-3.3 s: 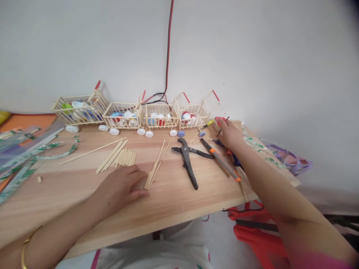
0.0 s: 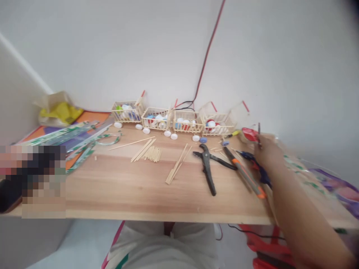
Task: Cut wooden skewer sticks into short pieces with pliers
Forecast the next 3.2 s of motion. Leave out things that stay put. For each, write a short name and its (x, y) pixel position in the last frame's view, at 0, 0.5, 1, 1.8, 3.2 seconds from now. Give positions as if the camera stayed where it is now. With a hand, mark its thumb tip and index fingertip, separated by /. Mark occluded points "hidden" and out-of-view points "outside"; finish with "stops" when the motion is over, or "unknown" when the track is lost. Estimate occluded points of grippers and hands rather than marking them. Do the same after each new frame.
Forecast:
white pen with black ends: hidden hidden (148, 147) (201, 166) (198, 168)
right hand: (255, 143)/(256, 136) (251, 143)/(248, 136) (249, 139)/(244, 132) (185, 162)/(182, 163) (183, 166)/(180, 166)

